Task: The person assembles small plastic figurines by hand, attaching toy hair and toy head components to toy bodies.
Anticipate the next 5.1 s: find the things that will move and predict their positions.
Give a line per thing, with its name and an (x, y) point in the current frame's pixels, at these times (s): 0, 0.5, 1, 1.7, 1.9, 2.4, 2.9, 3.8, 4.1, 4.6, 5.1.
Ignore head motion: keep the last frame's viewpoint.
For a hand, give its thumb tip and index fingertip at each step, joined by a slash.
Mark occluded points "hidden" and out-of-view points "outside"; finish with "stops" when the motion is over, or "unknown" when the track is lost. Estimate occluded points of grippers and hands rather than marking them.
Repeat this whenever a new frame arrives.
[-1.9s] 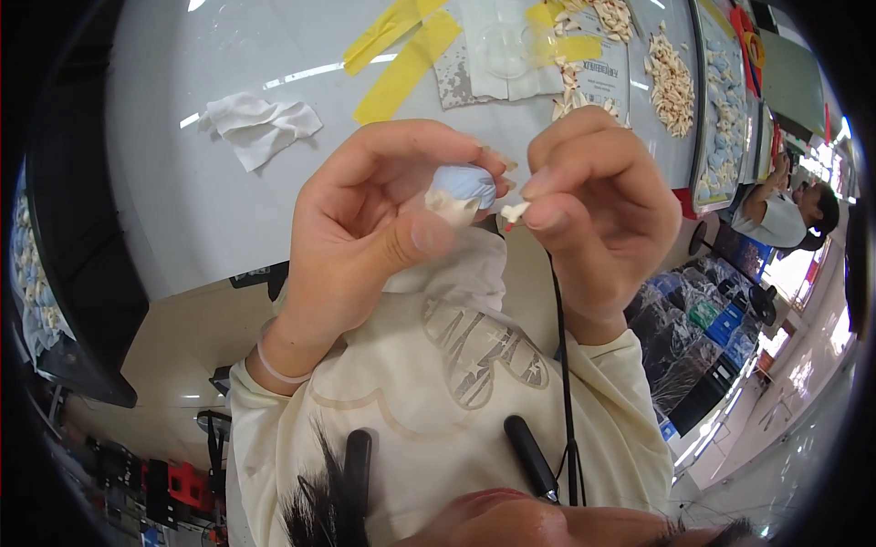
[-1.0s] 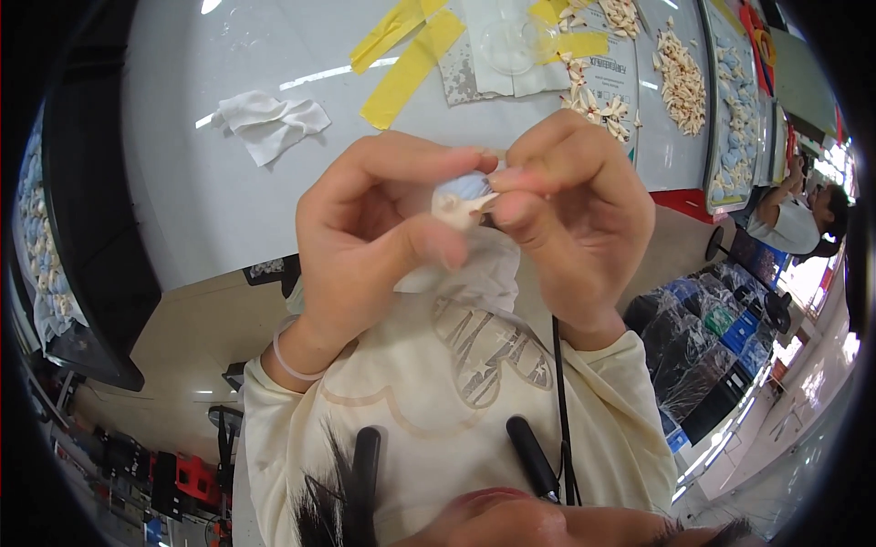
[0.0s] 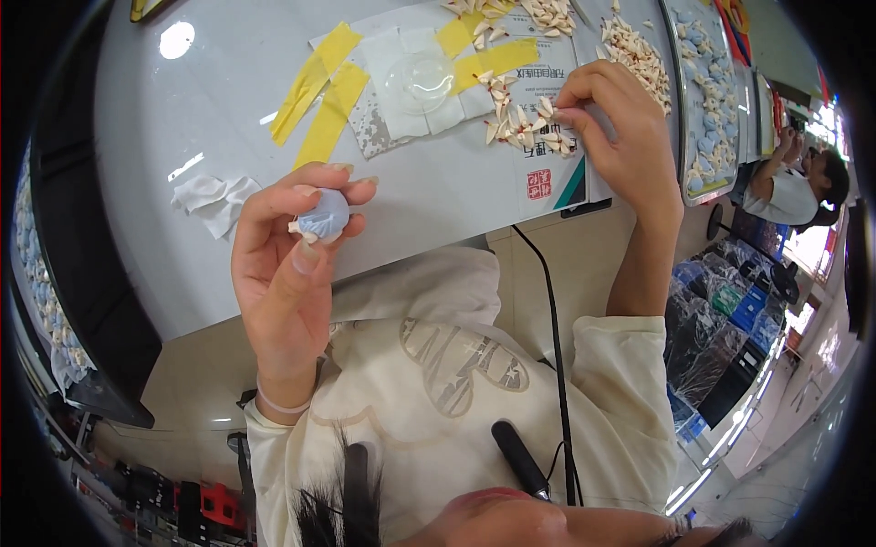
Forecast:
blue-haired toy head: (322, 216) (296, 232) (314, 293) (272, 261) (269, 257) (284, 264) (309, 251) (382, 280) (369, 262) (437, 228) hidden
small pointed beige toy ear: (552, 116) (601, 126) (599, 160) (565, 132) (556, 112) (467, 49) (418, 61) (407, 275) (399, 264) (421, 253) hidden
left hand: (310, 244)/(306, 185) (272, 265)/(288, 211) (368, 342)/(297, 277) (277, 299)/(262, 224) (269, 296)/(259, 214) (284, 309)/(275, 218) (315, 292)/(298, 205) (402, 313)/(353, 254) (361, 315)/(353, 212) (375, 273)/(358, 191) (89, 340)/(77, 314)
right hand: (575, 115)/(579, 103) (603, 131)/(606, 113) (599, 174)/(605, 147) (558, 133)/(564, 108) (560, 117)/(568, 94) (490, 53)/(487, 35) (438, 47)/(455, 39) (386, 302)/(427, 272) (404, 309)/(417, 231) (431, 251)/(442, 181) (692, 115)/(706, 89)

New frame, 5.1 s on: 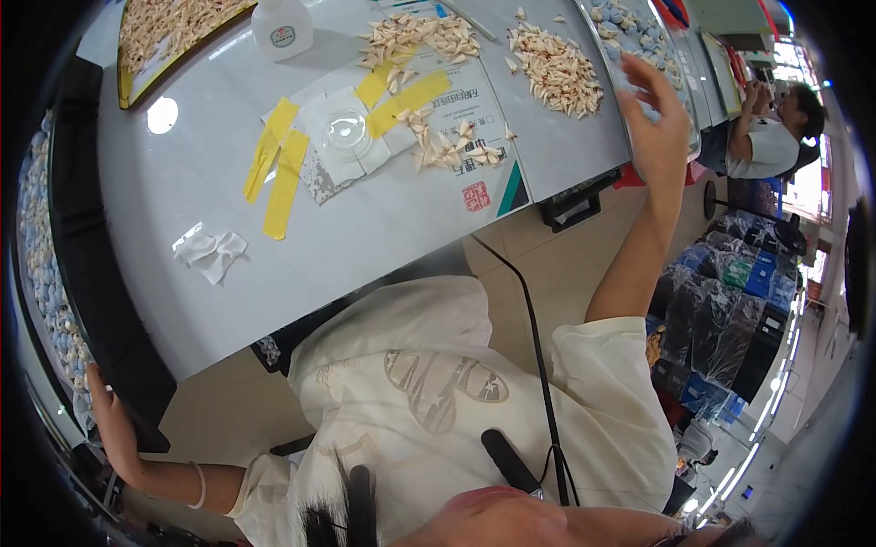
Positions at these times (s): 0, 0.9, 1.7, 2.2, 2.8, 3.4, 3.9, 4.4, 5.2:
blue-haired toy head: hidden hidden (209, 373) (297, 290) (275, 267) (291, 263) (328, 295) (278, 281) (277, 279)
small pointed beige toy ear: hidden (572, 64) (583, 116) (522, 135) (323, 128) (343, 254) (346, 290) (298, 274) (298, 274)
left hand: (110, 385)/(97, 362) (116, 381)/(96, 356) (230, 415)/(209, 370) (312, 308)/(294, 274) (275, 299)/(270, 238) (276, 291)/(294, 221) (347, 322)/(309, 275) (294, 322)/(256, 269) (275, 316)/(261, 257)
right hand: (623, 92)/(630, 61) (587, 66)/(582, 58) (588, 120)/(591, 108) (526, 144)/(535, 122) (313, 100)/(322, 87) (346, 268)/(358, 225) (343, 298)/(364, 276) (491, 77)/(489, 55) (514, 85)/(500, 70)

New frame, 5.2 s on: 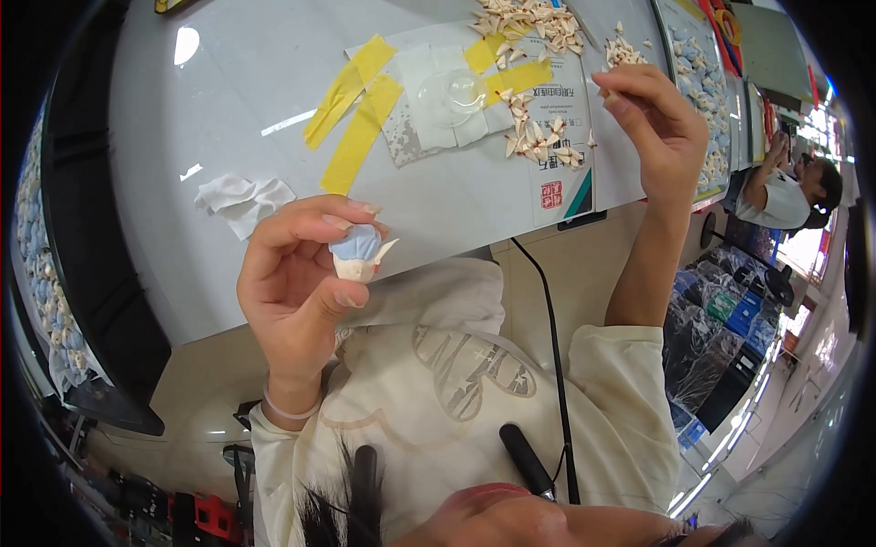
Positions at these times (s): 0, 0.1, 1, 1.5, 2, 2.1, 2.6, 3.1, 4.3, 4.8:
blue-haired toy head: (356, 253) (351, 258) (333, 272) (349, 260) (354, 258) (346, 255) (332, 259) (385, 271) (656, 166) hidden
small pointed beige toy ear: (386, 250) (381, 255) (356, 281) (372, 274) hidden hidden hidden hidden hidden hidden
small pointed beige toy ear: (604, 93) (605, 115) (542, 61) (573, 112) (547, 68) (537, 61) (454, 89) (429, 268) hidden hidden
left hand: (359, 302)/(327, 220) (355, 308)/(324, 226) (324, 326)/(317, 230) (349, 317)/(346, 214) (355, 297)/(363, 220) (347, 293)/(355, 216) (332, 306)/(344, 222) (391, 305)/(376, 228) (287, 413)/(227, 334) (83, 339)/(70, 299)
right hand: (617, 101)/(611, 83) (616, 119)/(615, 101) (549, 69)/(556, 48) (582, 105)/(582, 83) (558, 68)/(561, 52) (549, 62)/(553, 44) (470, 74)/(477, 58) (430, 292)/(447, 247) (639, 182)/(660, 138) (641, 112)/(643, 94)

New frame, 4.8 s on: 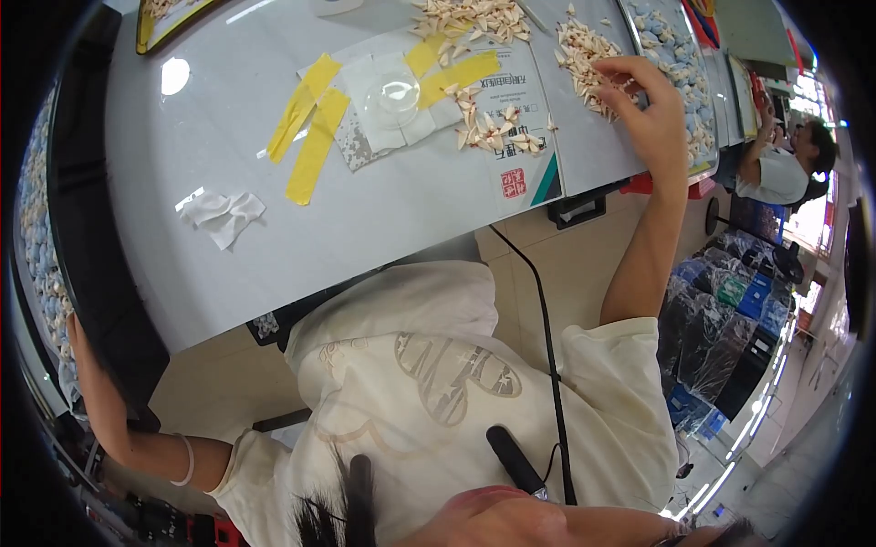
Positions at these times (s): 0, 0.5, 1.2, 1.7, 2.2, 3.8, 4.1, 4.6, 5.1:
blue-haired toy head: hidden hidden (295, 237) (309, 256) (303, 246) (290, 249) (284, 259) (283, 265) (267, 267)
small pointed beige toy ear: hidden (625, 73) (440, 58) (394, 77) (406, 112) (313, 243) (307, 252) (307, 261) (289, 263)
left hand: (89, 349)/(77, 312) (72, 388)/(58, 362) (275, 260)/(309, 201) (330, 285)/(336, 220) (307, 284)/(307, 217) (289, 281)/(273, 226) (277, 291)/(274, 241) (271, 293)/(269, 243) (264, 298)/(259, 242)
right hand: (608, 91)/(607, 72) (639, 75)/(639, 67) (455, 59)/(450, 34) (411, 57)/(421, 45) (421, 108)/(421, 81) (506, 54)/(500, 33) (488, 51)/(487, 37) (553, 130)/(551, 116) (543, 133)/(541, 111)

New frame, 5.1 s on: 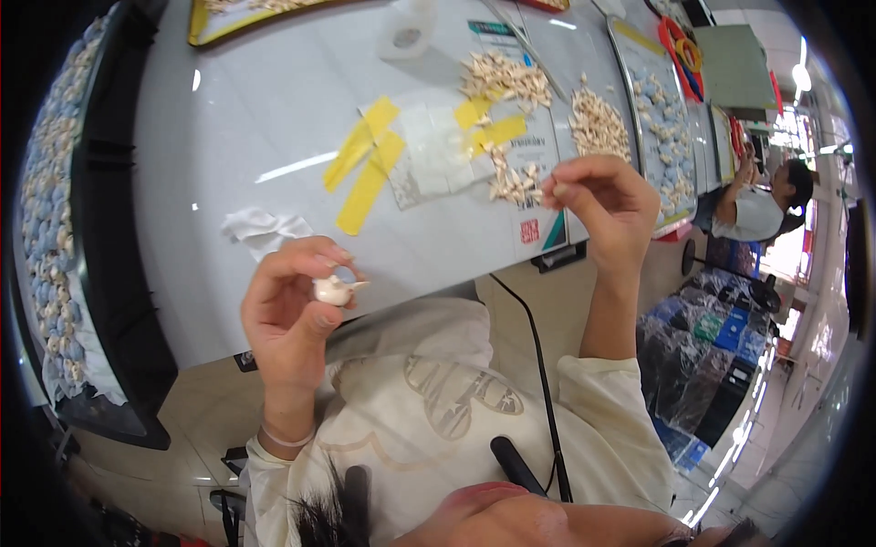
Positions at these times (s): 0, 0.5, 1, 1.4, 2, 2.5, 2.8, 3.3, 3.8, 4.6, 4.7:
blue-haired toy head: (334, 286) (338, 264) (340, 265) (352, 266) (390, 275) (402, 310) (401, 289) (420, 294) (416, 286) hidden hidden
small pointed beige toy ear: (357, 284) (353, 266) hidden hidden hidden hidden hidden hidden hidden hidden hidden
small pointed beige toy ear: (550, 190) (528, 138) (493, 122) (456, 146) (429, 283) (426, 307) (425, 293) (436, 301) hidden hidden hidden
left hand: (336, 315)/(321, 262) (338, 288)/(333, 236) (348, 302)/(339, 242) (363, 299)/(351, 238) (388, 306)/(378, 235) (414, 342)/(387, 283) (391, 324)/(393, 249) (417, 327)/(409, 258) (402, 301)/(400, 229) (85, 356)/(67, 320) (87, 362)/(69, 319)
right hand: (561, 189)/(563, 172) (537, 140)/(544, 127) (506, 122)/(508, 112) (478, 137)/(477, 125) (435, 296)/(446, 262) (410, 321)/(451, 304) (423, 306)/(439, 269) (434, 303)/(454, 275) (417, 325)/(418, 252) (663, 167)/(678, 151) (645, 160)/(656, 140)

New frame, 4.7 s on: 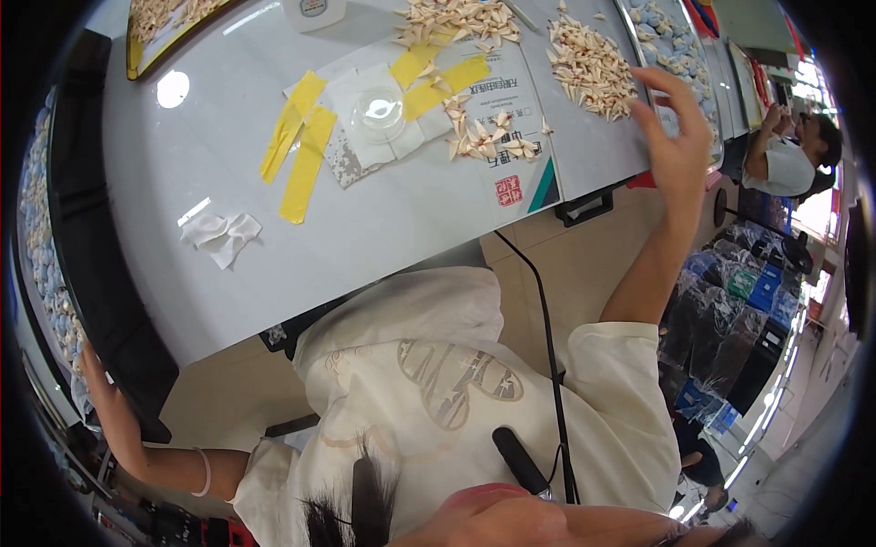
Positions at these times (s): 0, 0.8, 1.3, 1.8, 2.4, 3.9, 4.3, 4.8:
blue-haired toy head: hidden hidden hidden hidden hidden (298, 271) (298, 272) (344, 295)
small pointed beige toy ear: hidden hidden (620, 98) (616, 112) (568, 93) (382, 117) (389, 211) (363, 292)
left hand: (109, 375)/(88, 341) (139, 388)/(125, 342) (142, 382)/(127, 337) (142, 379)/(127, 339) (127, 375)/(110, 341) (300, 302)/(295, 236) (298, 308)/(291, 238) (367, 315)/(327, 286)
right hand: (647, 96)/(656, 71) (632, 75)/(627, 64) (635, 94)/(631, 85) (624, 112)/(630, 104) (575, 96)/(583, 86) (392, 99)/(395, 86) (389, 219)/(407, 184) (362, 300)/(375, 276)

